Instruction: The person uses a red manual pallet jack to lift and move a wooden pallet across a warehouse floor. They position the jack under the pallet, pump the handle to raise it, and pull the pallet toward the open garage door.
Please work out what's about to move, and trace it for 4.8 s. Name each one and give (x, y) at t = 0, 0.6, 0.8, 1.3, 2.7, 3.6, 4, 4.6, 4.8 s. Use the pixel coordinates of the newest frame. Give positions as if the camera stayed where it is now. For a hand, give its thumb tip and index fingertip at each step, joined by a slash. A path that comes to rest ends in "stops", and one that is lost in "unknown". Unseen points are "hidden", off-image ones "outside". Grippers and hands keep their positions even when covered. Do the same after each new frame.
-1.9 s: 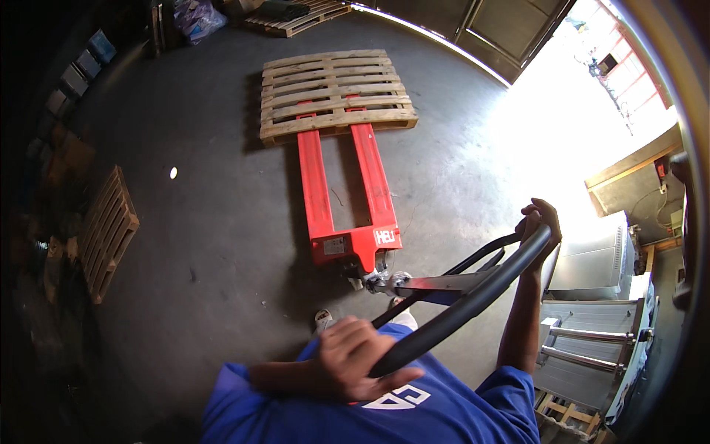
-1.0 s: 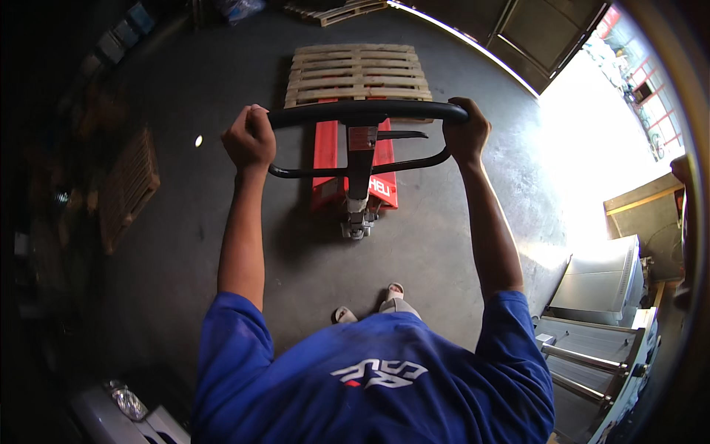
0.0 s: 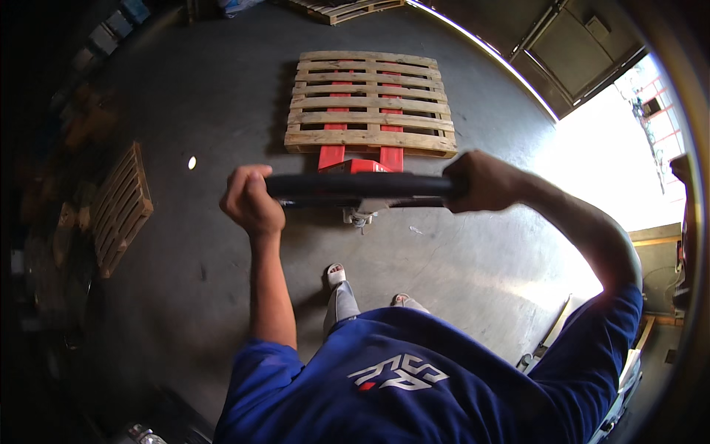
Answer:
red manual pallet jack: (359, 170) (333, 131) (336, 135) (368, 197) (382, 208) (374, 194) (368, 186) (371, 192) (366, 180)
light wooden pallet: (369, 100) (369, 100) (369, 100) (369, 100) (399, 165) (389, 161) (382, 154) (385, 160) (377, 145)
left hand: (251, 177)/(264, 174) (286, 196)/(295, 193) (288, 212)/(297, 205) (336, 386)/(336, 376) (342, 379)/(339, 383) (347, 385)/(342, 388) (332, 376)/(328, 379) (318, 381)/(315, 384) (322, 371)/(319, 374)
right hand: (449, 211)/(455, 204) (458, 218)/(449, 191) (465, 224)/(454, 187) (423, 368)/(423, 359) (410, 374)/(412, 371) (398, 383)/(398, 381) (375, 380)/(376, 378) (366, 388)/(368, 387) (361, 378)/(362, 375)

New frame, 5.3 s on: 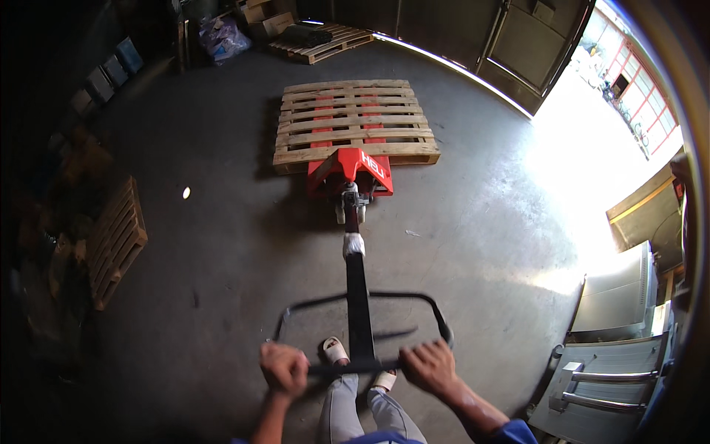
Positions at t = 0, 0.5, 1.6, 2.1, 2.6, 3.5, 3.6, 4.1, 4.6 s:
red manual pallet jack: (349, 170) (312, 136) (317, 40) (291, 70) (261, 60) (255, 132) (253, 141) (260, 164) (271, 168)
light wooden pallet: (353, 120) (340, 104) (333, 75) (331, 81) (316, 77) (315, 109) (313, 112) (318, 124) (325, 121)
left hand: (303, 357)/(300, 366) (358, 90)/(348, 112) (358, 54)/(348, 34) (188, 88)/(180, 97) (209, 69)/(201, 77) (203, 132)/(200, 134) (208, 137)/(206, 137) (220, 139)/(219, 138) (225, 149)/(227, 145)
right hand: (406, 358)/(404, 349) (455, 89)/(459, 86) (331, 24)/(332, 19) (304, 45)/(308, 34) (330, 30)/(338, 26) (288, 90)/(297, 88) (290, 98)/(298, 96) (289, 116)/(298, 115) (288, 132)/(294, 132)

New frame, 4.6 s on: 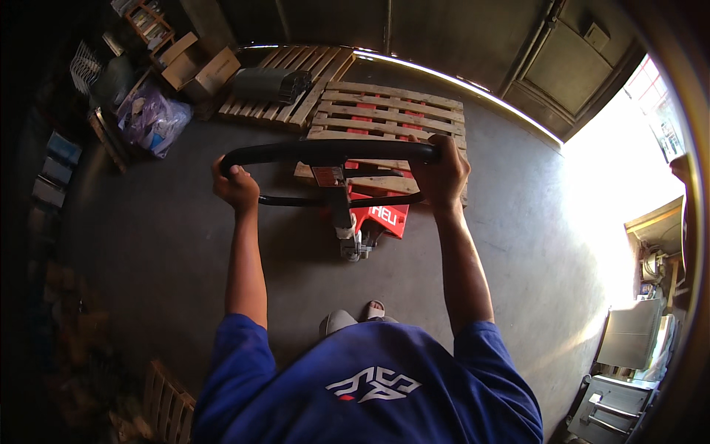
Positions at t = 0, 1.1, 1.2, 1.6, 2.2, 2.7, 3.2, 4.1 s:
red manual pallet jack: (361, 216) (360, 207) (361, 209) (356, 220) (345, 241) (345, 247) (342, 217) (359, 157)
light wooden pallet: (386, 131) (304, 193) (305, 195) (293, 207) (304, 203) (329, 170) (331, 113) (376, 47)
left hand: (233, 161)/(231, 154) (174, 267)/(192, 265) (172, 260)/(188, 259) (159, 263)/(175, 261) (183, 256)/(215, 257) (186, 308)/(217, 297) (158, 201)/(189, 200) (246, 47)/(260, 52)
right hand: (410, 137)/(430, 138) (295, 373)/(296, 370) (282, 371)/(285, 366) (260, 386)/(263, 380) (431, 217)/(439, 214) (410, 170)/(415, 170) (370, 124)/(382, 122) (390, 51)/(399, 48)

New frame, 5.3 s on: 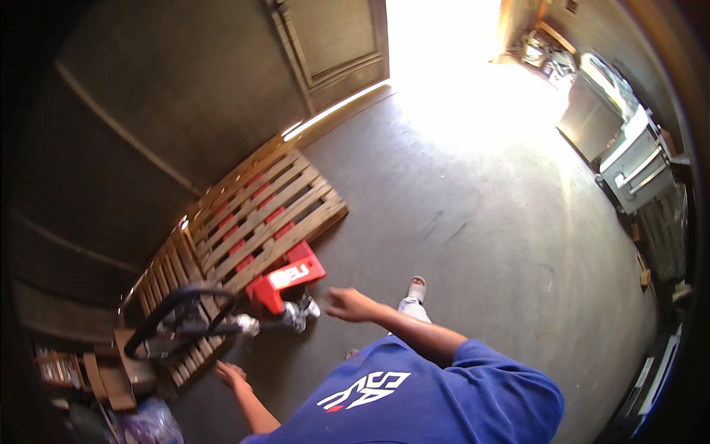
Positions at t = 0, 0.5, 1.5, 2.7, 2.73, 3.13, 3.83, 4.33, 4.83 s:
large sliding metal door: (272, 67) (272, 67) (272, 67) (272, 67) (272, 67) outside outside outside outside
left hand: (205, 378)/(211, 382) (388, 215)/(390, 229) (457, 6)/(458, 15) outside outside outside (365, 17)/(363, 24) (359, 13)/(356, 20) (365, 22)/(364, 29)
right hand: (317, 320)/(314, 307) (475, 182)/(474, 184) (489, 17)/(489, 24) outside outside outside outside stops

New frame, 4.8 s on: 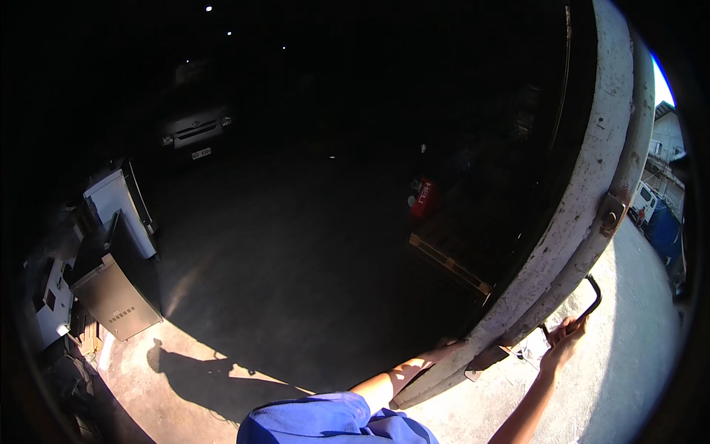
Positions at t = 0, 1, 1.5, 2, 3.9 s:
large sliding metal door: (582, 216) (552, 207) (560, 229) (534, 225) hidden
left hand: (463, 338)/(459, 341) (454, 349)/(449, 342) (455, 351)/(451, 341) (354, 395)/(352, 386) unknown
right hand: (585, 313)/(562, 324) (580, 308)/(559, 323) (584, 308)/(563, 319) (582, 290)/(563, 306) unknown

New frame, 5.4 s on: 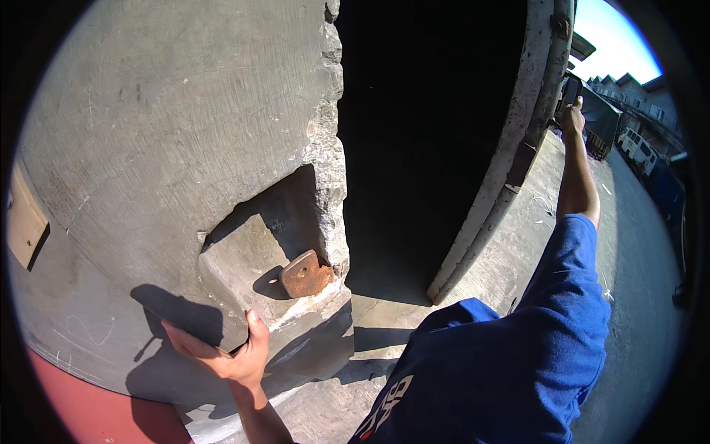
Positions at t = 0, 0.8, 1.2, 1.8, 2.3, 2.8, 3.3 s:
large sliding metal door: (521, 139) (557, 102) (545, 100) (562, 75) (581, 97) (537, 51) (550, 85)
left hand: (243, 312)/(163, 319) (354, 312)/(317, 301) (461, 251)/(458, 237) (493, 175)/(488, 173) (458, 148)/(461, 150) (494, 135)/(515, 182) (447, 32)/(524, 37)
right hand: (578, 96)/(566, 110) (558, 99)/(544, 112) (561, 108)/(554, 120) (570, 134)/(569, 138) (574, 141)/(573, 148) (557, 123)/(557, 126) (567, 134)/(565, 137)

